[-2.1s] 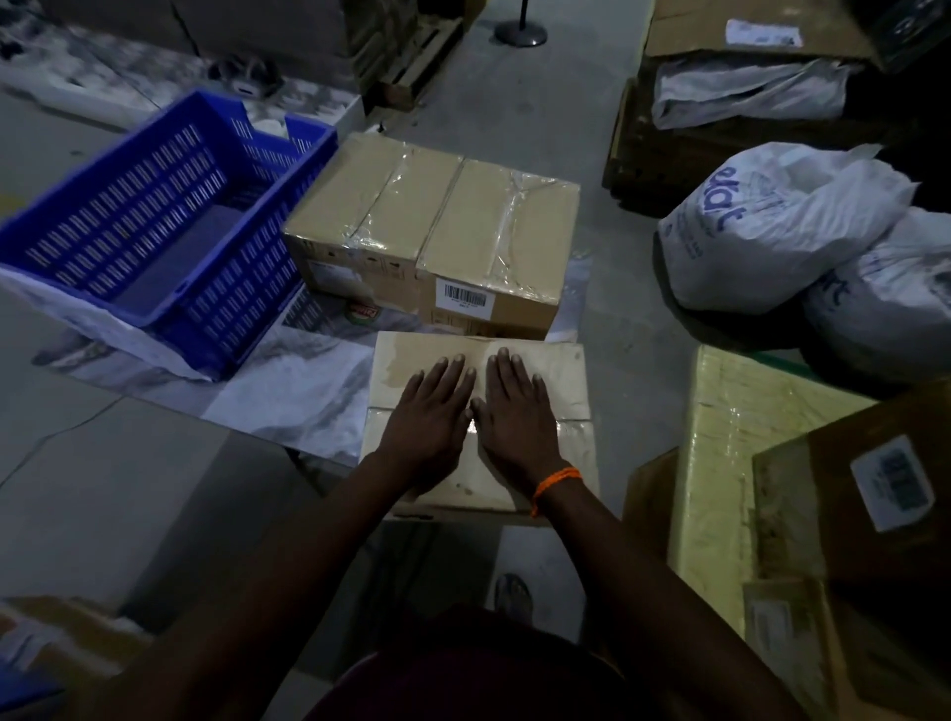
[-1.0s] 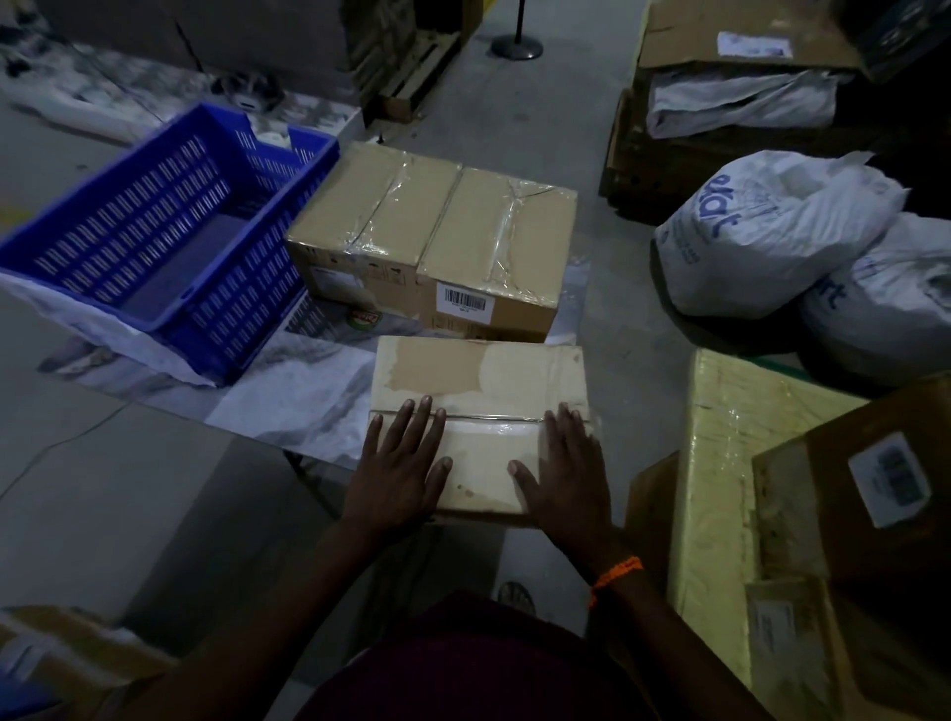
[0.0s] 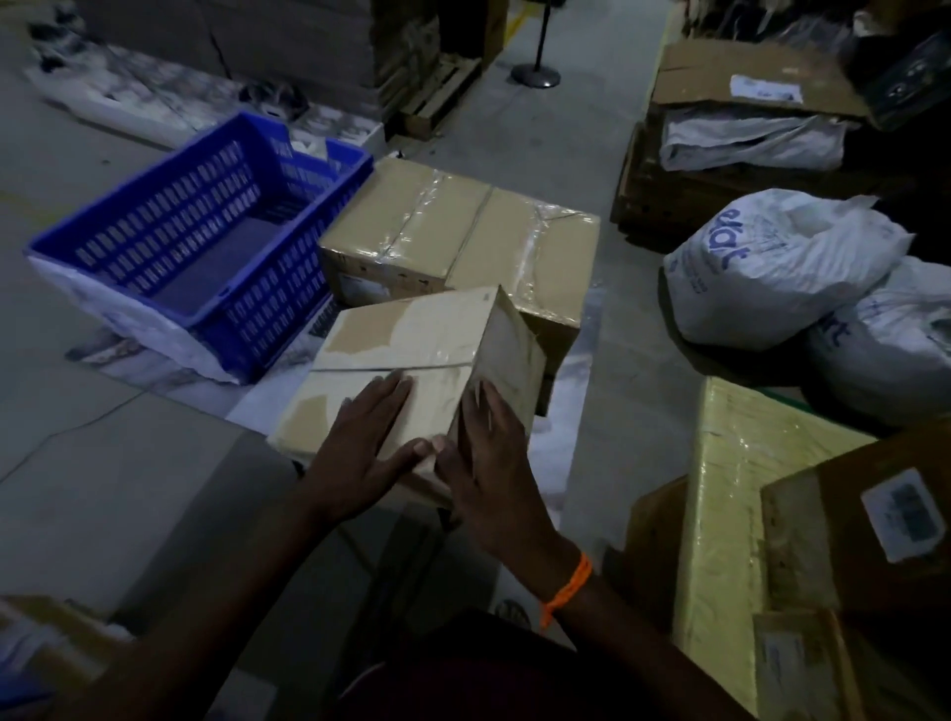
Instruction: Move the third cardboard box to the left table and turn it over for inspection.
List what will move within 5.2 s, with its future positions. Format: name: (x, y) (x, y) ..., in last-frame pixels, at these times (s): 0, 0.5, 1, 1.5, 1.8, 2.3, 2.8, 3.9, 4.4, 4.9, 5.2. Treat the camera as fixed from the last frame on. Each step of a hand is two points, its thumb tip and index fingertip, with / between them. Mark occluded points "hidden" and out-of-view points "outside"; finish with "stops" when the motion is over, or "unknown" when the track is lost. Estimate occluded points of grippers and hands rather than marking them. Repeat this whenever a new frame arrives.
pale cardboard box with clear tape: (421, 387) (372, 381) (456, 395) (463, 381) (467, 377) (467, 377) (471, 377) (422, 457) (421, 451) (468, 387) (494, 401)
left hand: (422, 439)/(406, 377) (328, 397)/(329, 364) (357, 305)/(369, 313) (443, 348)/(442, 315) (442, 358)/(443, 323) (434, 414)/(441, 377) (407, 358)/(366, 313) (352, 493)/(336, 489) (350, 437)/(339, 418) (330, 390)/(357, 381) (366, 402)/(385, 405)
right hand: (439, 429)/(464, 382) (438, 314)/(462, 310) (518, 364)/(548, 358) (496, 354)/(516, 307) (475, 356)/(484, 315) (521, 392)/(516, 367) (538, 331)/(558, 313) (498, 466)/(502, 443) (459, 400)/(466, 369) (585, 347)/(547, 353) (628, 380)/(593, 378)

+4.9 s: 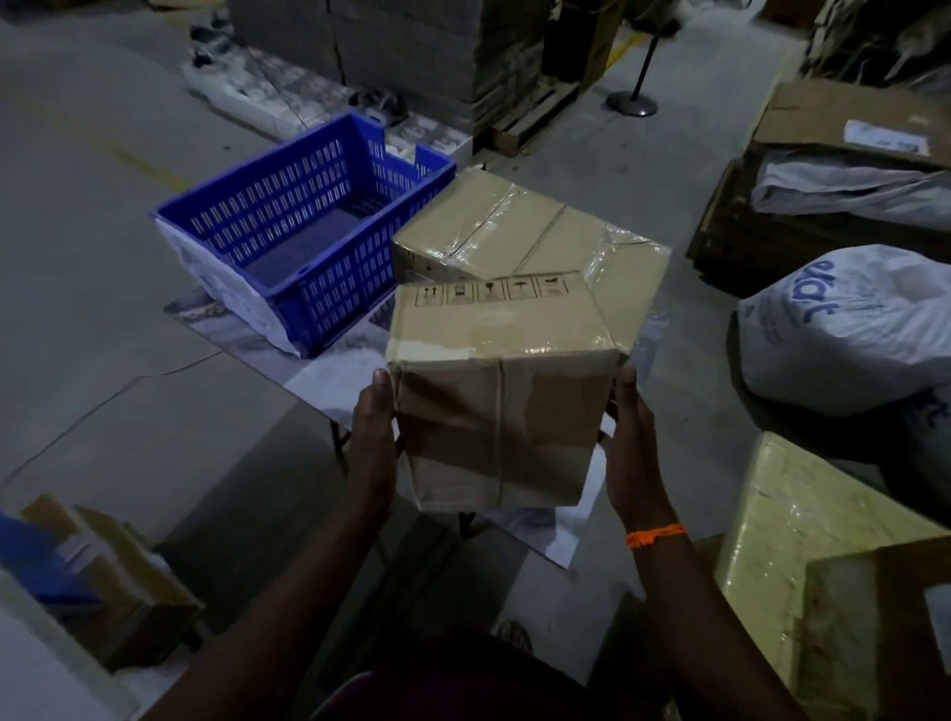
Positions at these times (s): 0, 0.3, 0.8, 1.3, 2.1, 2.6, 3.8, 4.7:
pale cardboard box with clear tape: (502, 389) (526, 408) (520, 420) (520, 420) (520, 420) (469, 442) (394, 383) (474, 149)
left hand: (376, 369)/(401, 367) (405, 386)/(423, 394) (507, 410)/(499, 365) (501, 427)/(494, 383) (438, 462)/(419, 403) (382, 445)/(380, 415) (308, 435)/(304, 382) (418, 140)/(418, 134)
right hand: (625, 370)/(587, 372) (664, 410)/(632, 405) (522, 403)/(534, 360) (529, 423)/(532, 381) (589, 495)/(646, 435) (532, 480)/(564, 424) (458, 483)/(484, 445) (510, 189)/(544, 180)

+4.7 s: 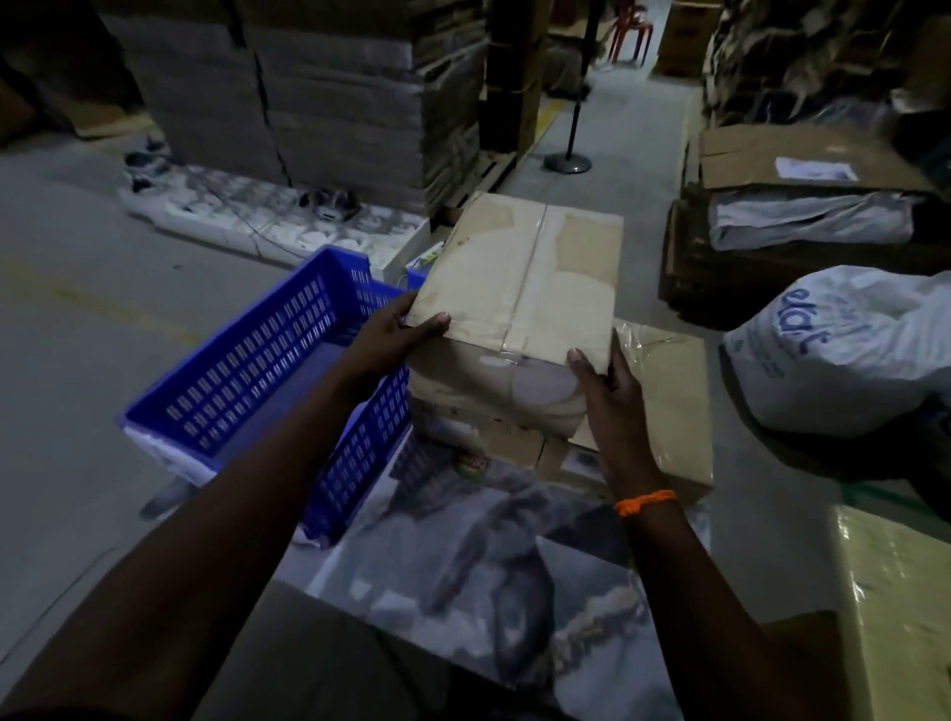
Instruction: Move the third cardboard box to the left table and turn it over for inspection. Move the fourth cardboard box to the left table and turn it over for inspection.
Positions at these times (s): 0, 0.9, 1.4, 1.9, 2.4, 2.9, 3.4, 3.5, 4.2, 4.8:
cardboard box with brown tape and UN 3481 mark: outside outside outside outside outside outside outside outside (572, 679) (577, 663)
left hand: (452, 314)/(440, 295) (420, 336)/(405, 318) (591, 713)/(586, 686) outside outside outside outside outside outside outside
right hand: (570, 351)/(595, 325) (525, 371)/(565, 352) outside outside outside outside outside outside outside outside

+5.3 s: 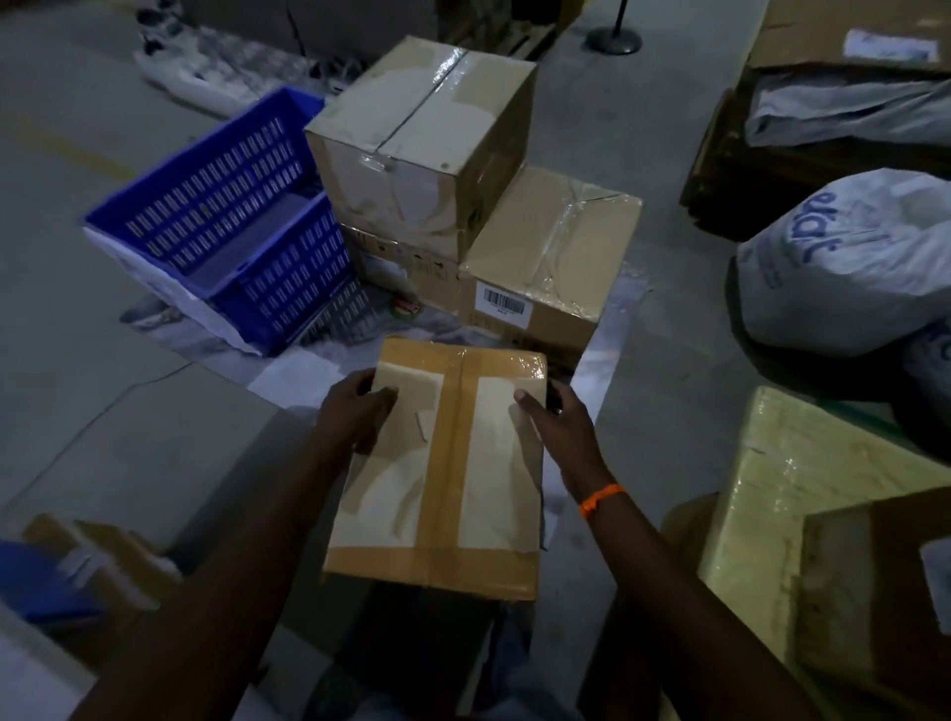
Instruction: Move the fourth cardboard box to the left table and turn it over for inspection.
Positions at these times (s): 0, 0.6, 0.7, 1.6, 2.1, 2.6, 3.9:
cardboard box with brown tape and UN 3481 mark: (443, 464) (420, 381) (421, 383) (431, 436) (403, 523) (411, 441) (406, 412)
left hand: (394, 388)/(392, 375) (222, 386)/(260, 385) (214, 403)/(265, 403) (275, 513)/(273, 396) (244, 462)/(265, 467) (258, 545)/(273, 480) (223, 374)/(274, 374)
right hand: (518, 390)/(533, 380) (524, 394)/(505, 396) (525, 414)/(504, 422) (474, 440)/(496, 419) (455, 469)/(457, 477) (457, 522)/(459, 463) (479, 381)/(478, 379)

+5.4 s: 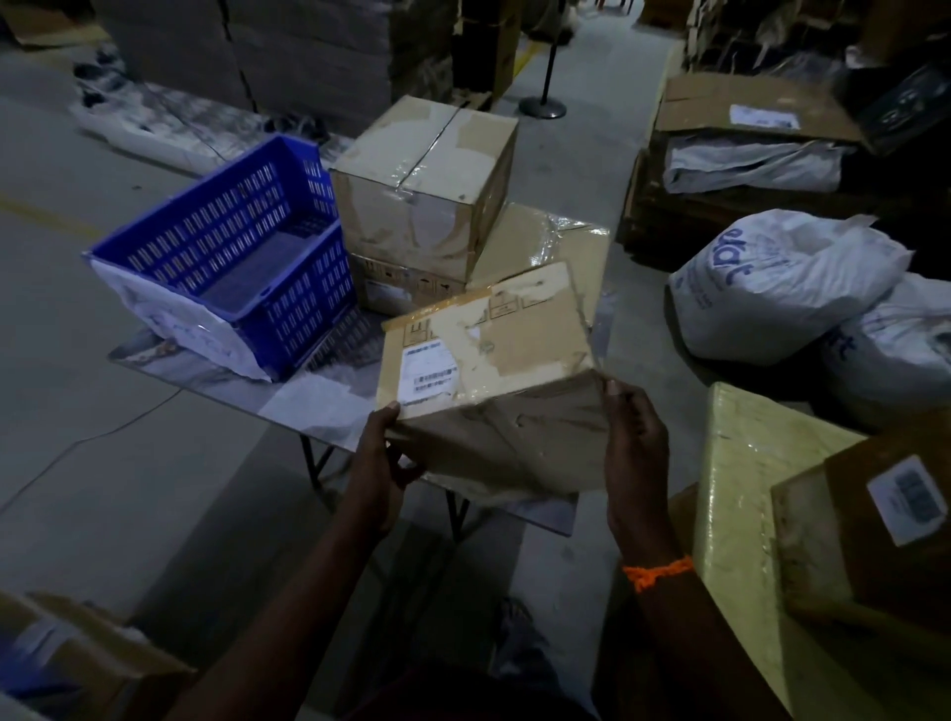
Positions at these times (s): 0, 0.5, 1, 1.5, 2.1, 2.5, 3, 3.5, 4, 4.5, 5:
cardboard box with brown tape and UN 3481 mark: (496, 384) (439, 401) (409, 417) (453, 391) (480, 441) (480, 459) (478, 457) (500, 398) (494, 430) (495, 405) (498, 400)
left hand: (400, 406)/(408, 400) (317, 407)/(330, 387) (282, 391)/(299, 384) (322, 411)/(322, 379) (349, 496)/(367, 459) (352, 480)/(376, 490) (404, 416)/(400, 409) (357, 367)/(384, 382) (395, 426)/(386, 421) (409, 391)/(398, 386) (478, 409)/(478, 375)
right hand: (612, 387)/(595, 383) (476, 418)/(479, 406) (478, 434)/(513, 401) (521, 431)/(568, 381) (555, 534)/(583, 493) (599, 521)/(585, 506) (558, 416)/(554, 422) (654, 391)/(623, 393) (609, 456)/(607, 443) (603, 419)/(600, 410) (494, 391)/(499, 360)

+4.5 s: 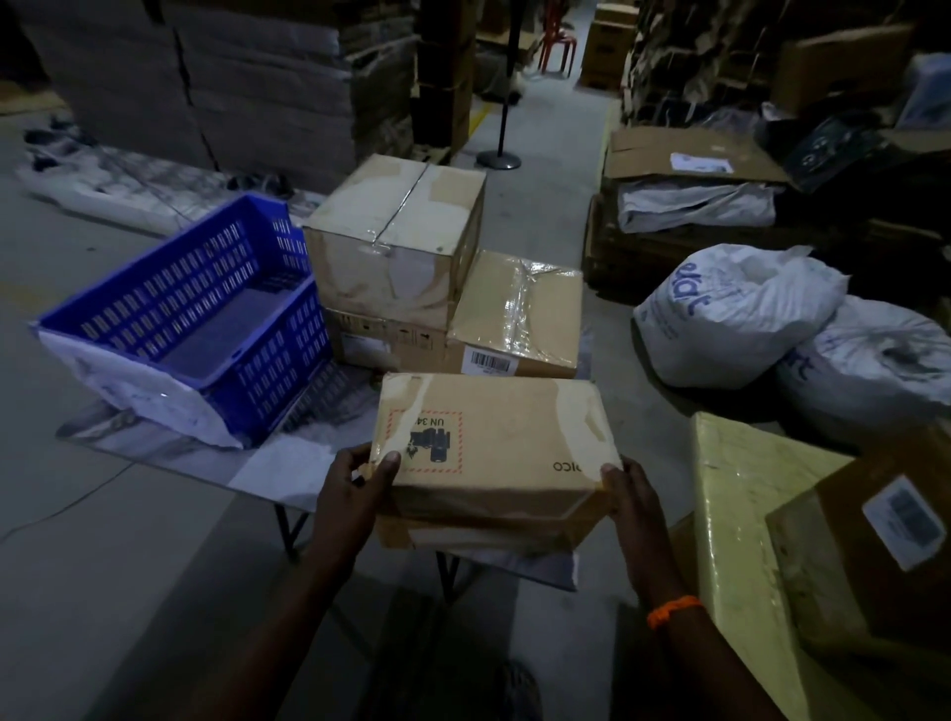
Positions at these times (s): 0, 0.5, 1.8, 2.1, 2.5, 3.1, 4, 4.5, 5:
cardboard box with brown tape and UN 3481 mark: (492, 459) (493, 453) (493, 453) (488, 457) (463, 466) stops
left hand: (401, 454)/(388, 447) (473, 464)/(470, 427) (452, 421)/(415, 368) (428, 420)/(409, 391) (366, 408)/(357, 425) (394, 490)/(365, 444) (449, 462)/(434, 425) (432, 516)/(423, 477) (419, 435)/(390, 412)
right hand: (604, 466)/(598, 455) (489, 444)/(490, 411) (532, 412)/(583, 375) (563, 417)/(583, 410) (575, 412)/(574, 433) (539, 496)/(573, 466) (474, 458)/(486, 422) (510, 520)/(503, 485) (532, 424)/(542, 441)

